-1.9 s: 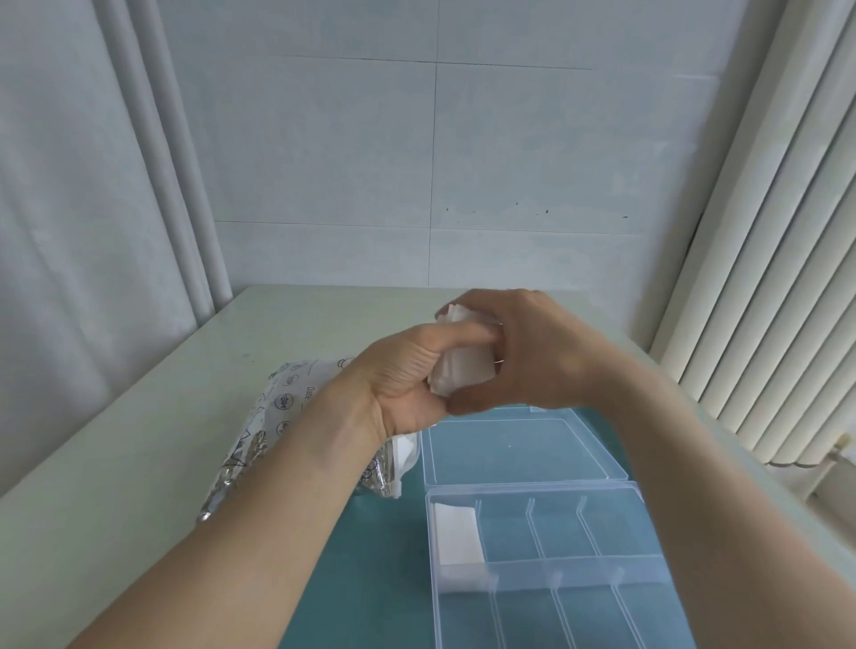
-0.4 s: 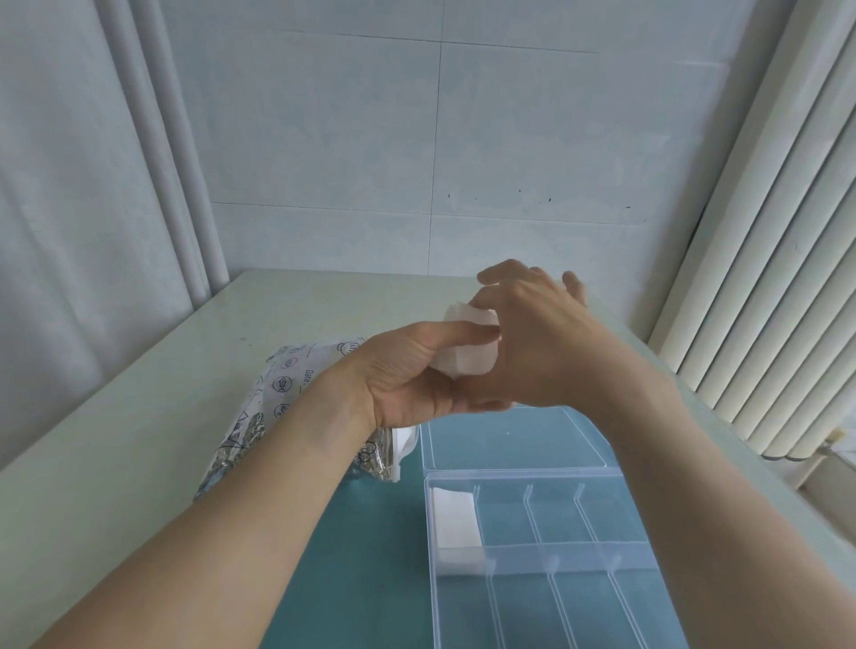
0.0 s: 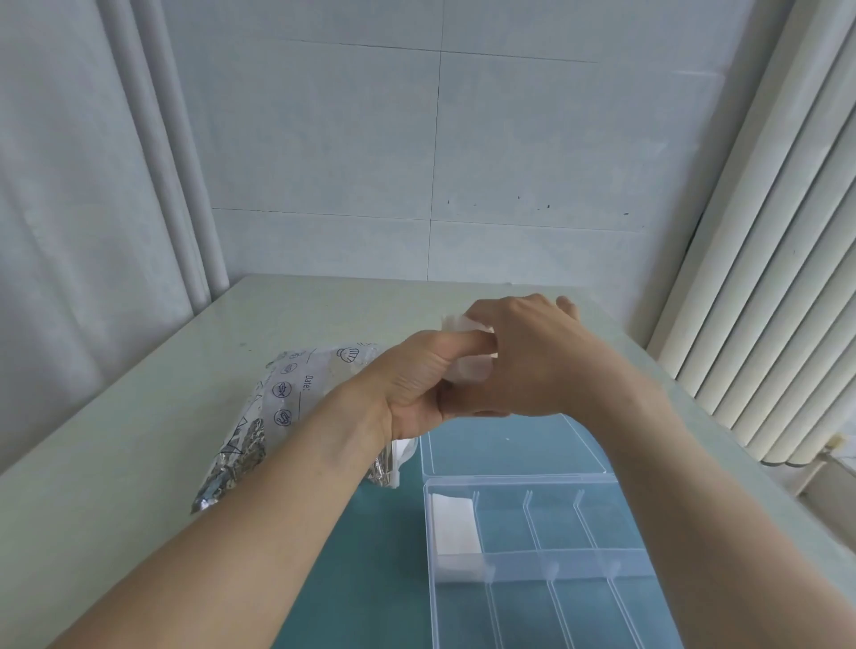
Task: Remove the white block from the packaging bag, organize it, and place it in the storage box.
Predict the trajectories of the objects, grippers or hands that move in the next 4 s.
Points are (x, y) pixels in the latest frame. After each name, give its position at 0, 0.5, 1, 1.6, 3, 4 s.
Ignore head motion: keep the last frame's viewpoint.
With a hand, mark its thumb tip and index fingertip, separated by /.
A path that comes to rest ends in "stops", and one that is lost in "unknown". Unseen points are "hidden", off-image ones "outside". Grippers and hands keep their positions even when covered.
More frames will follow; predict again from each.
stack of white pads: (467, 351) (465, 356) (468, 349) (463, 352) (473, 500) (456, 530)
left hand: (515, 348)/(525, 343) (508, 352)/(508, 337) (512, 353)/(516, 344) (507, 365)/(519, 361) (435, 491)/(426, 484) (431, 494)/(433, 482)
right hand: (441, 386)/(472, 338) (450, 397)/(430, 323) (437, 395)/(467, 358) (453, 387)/(432, 321) (476, 512)/(486, 508) (442, 527)/(485, 551)

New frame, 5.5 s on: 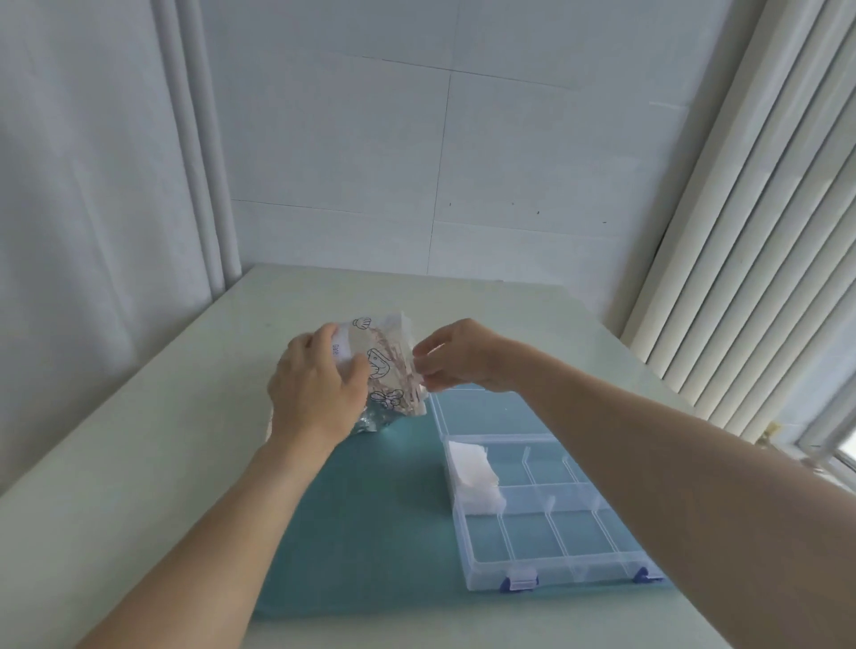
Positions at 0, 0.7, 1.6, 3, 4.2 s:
left hand: (356, 354)/(336, 327) (352, 355)/(345, 326) (354, 354)/(343, 325) (346, 359)/(342, 328) (384, 350)/(387, 329)
right hand: (416, 370)/(417, 362) (399, 402)/(396, 379) (418, 383)/(435, 380) (391, 376)/(401, 380) (474, 380)/(480, 370)

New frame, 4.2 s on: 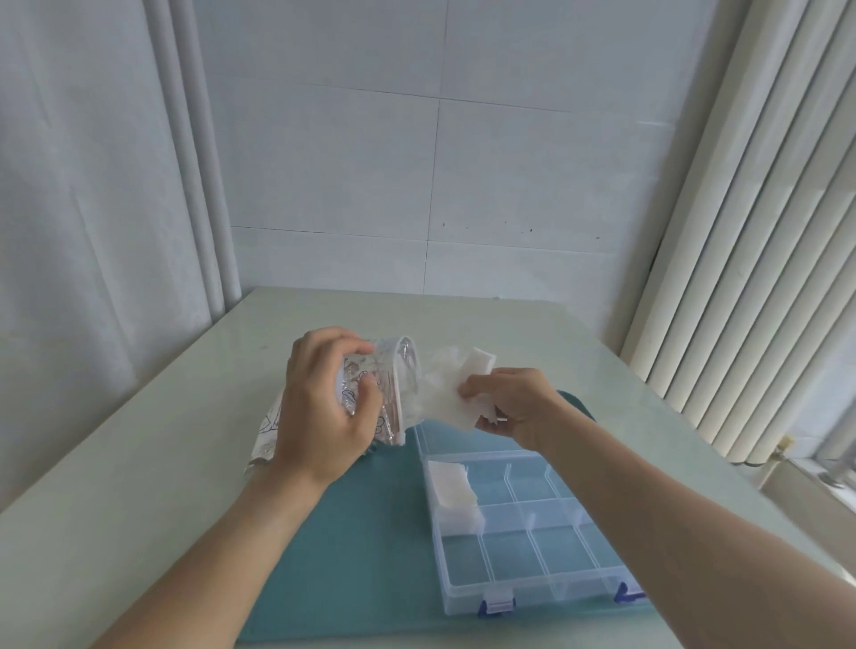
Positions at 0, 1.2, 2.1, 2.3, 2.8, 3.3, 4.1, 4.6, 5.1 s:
printed silver foil bag: (350, 397) (320, 397) stops
stack of white pads: (455, 388) (485, 377) (502, 363) (498, 362) (497, 373) (497, 373) (502, 356) (498, 383) (499, 365)
left hand: (363, 371)/(367, 350) (475, 378)/(478, 377) (492, 355)/(496, 364) (480, 329)/(499, 360) (493, 364)/(513, 366) (498, 410)/(516, 386) (493, 402)/(513, 375) (503, 375)/(513, 382) (488, 393)/(506, 381)
right hand: (459, 399)/(465, 388) (483, 359)/(484, 369) (513, 369)/(517, 365) (505, 366)/(509, 363) (500, 371)/(505, 366) (499, 368)/(496, 361) (502, 361)/(502, 350) (500, 393)/(498, 379) (501, 360)/(507, 357)

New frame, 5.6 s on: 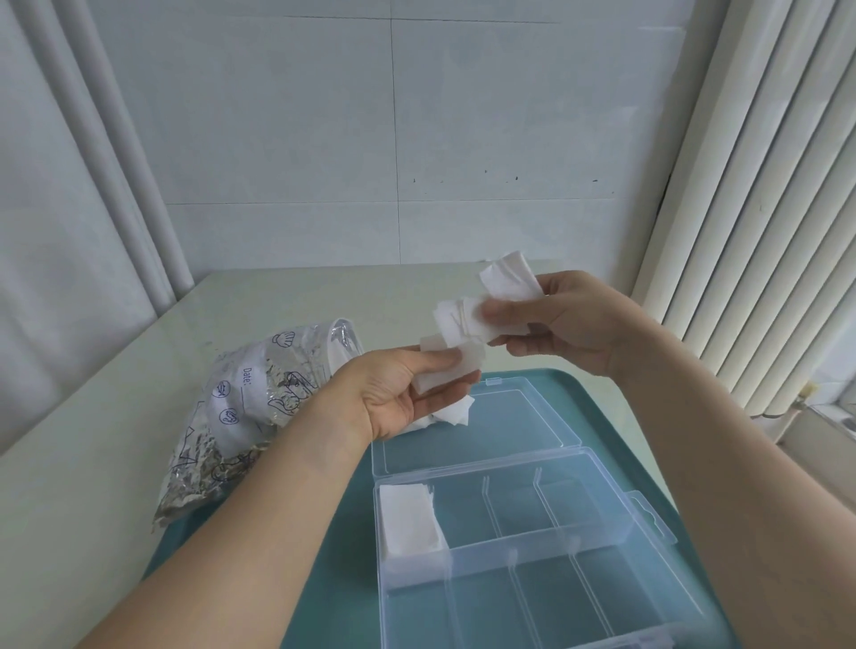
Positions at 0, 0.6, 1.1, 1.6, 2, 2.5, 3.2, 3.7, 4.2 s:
stack of white pads: (468, 329) (470, 343) (472, 358) (468, 353) (449, 342) (408, 349) (393, 343) stops
small bunch of loose white pads: (444, 415) (444, 415) (444, 415) (444, 415) (444, 415) (444, 415) (395, 398) (375, 422) (377, 420)
left hand: (464, 362)/(470, 356) (457, 362)/(459, 344) (452, 365)/(473, 346) (472, 350)/(472, 346) (453, 323)/(472, 325) (417, 357)/(414, 332) (391, 340)/(385, 320) (389, 344)/(382, 324) (390, 339)/(385, 318)
right hand: (484, 314)/(482, 312) (474, 338)/(487, 331) (473, 362)/(486, 367) (465, 372)/(486, 328) (447, 369)/(439, 325) (468, 391)/(460, 390) (431, 394)/(433, 381) (394, 431)/(421, 395) (383, 450)/(384, 407)

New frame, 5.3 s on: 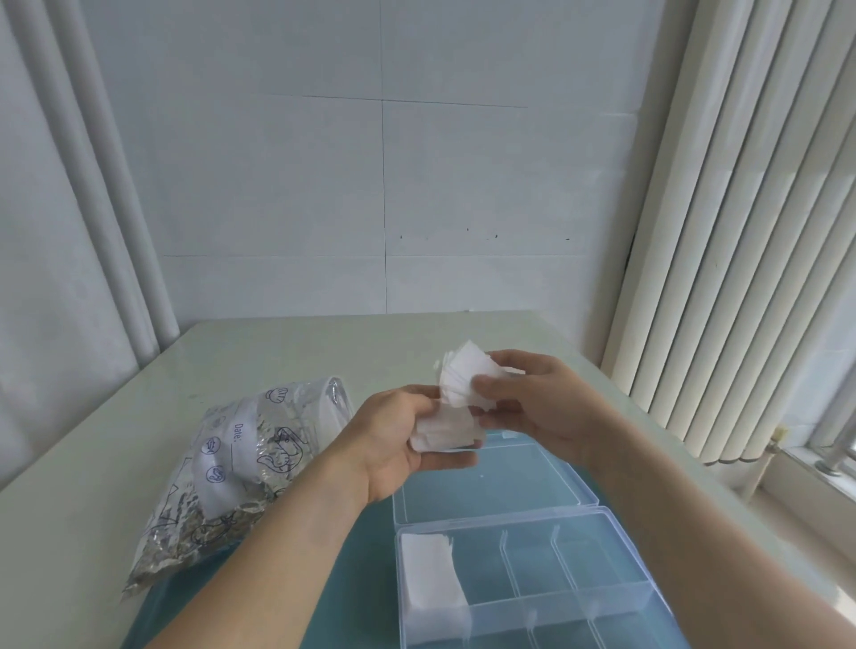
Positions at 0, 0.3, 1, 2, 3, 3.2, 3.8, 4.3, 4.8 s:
stack of white pads: (444, 428) (448, 414) (437, 410) (448, 407) (446, 423) (438, 418) (463, 367) (426, 389) (430, 405)
small bunch of loose white pads: (468, 375) (474, 372) (465, 339) hidden hidden hidden hidden hidden hidden
left hand: (443, 413)/(468, 404) (451, 374)/(483, 383) (451, 399)/(448, 389) (457, 383)/(470, 379) (478, 424)/(481, 411) (473, 420)/(465, 417) (484, 385)/(489, 408) (445, 382)/(464, 383) (469, 382)/(468, 381)
right hand: (473, 386)/(467, 376) (474, 375)/(481, 376) (476, 336)/(480, 338) (459, 375)/(454, 368) (437, 462)/(430, 406) (422, 468)/(408, 383) (443, 393)/(449, 357) (448, 455)/(430, 325) (422, 464)/(415, 375)

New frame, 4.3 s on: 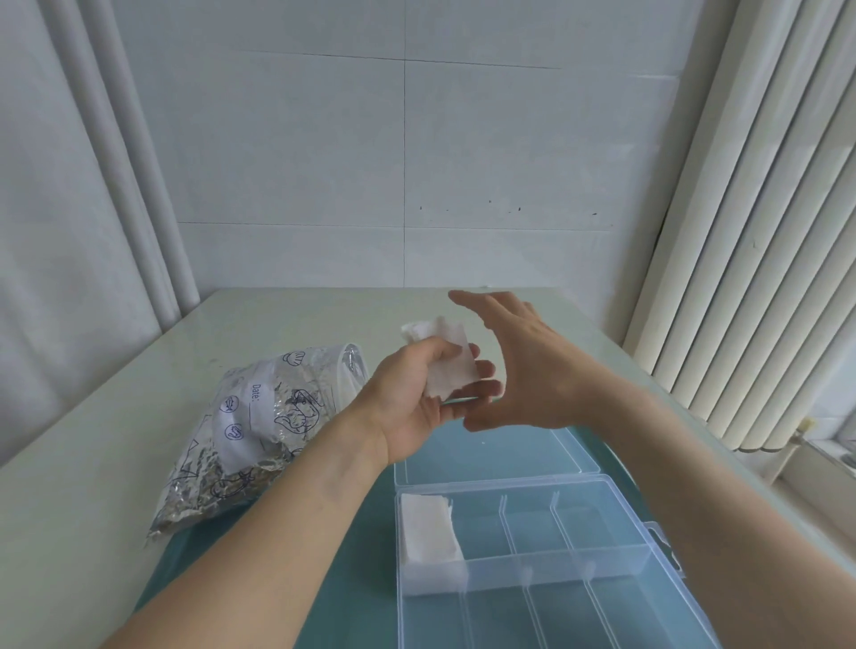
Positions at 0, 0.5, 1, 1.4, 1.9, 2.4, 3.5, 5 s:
stack of white pads: (444, 357) (448, 373) (445, 374) (449, 376) (453, 379) (452, 382) (456, 357) (460, 361)
left hand: (464, 351)/(484, 352) (490, 350)/(489, 348) (502, 379)/(500, 359) (495, 350)/(499, 360) (507, 380)/(518, 360) (450, 304)/(497, 353) (505, 380)/(526, 372) (512, 407)/(512, 384)
right hand: (465, 425)/(451, 292) (438, 431)/(433, 343) (445, 421)/(439, 340) (446, 426)/(428, 332) (448, 430)/(444, 331) (443, 433)/(428, 343) (435, 416)/(443, 350) (441, 355)/(434, 347)

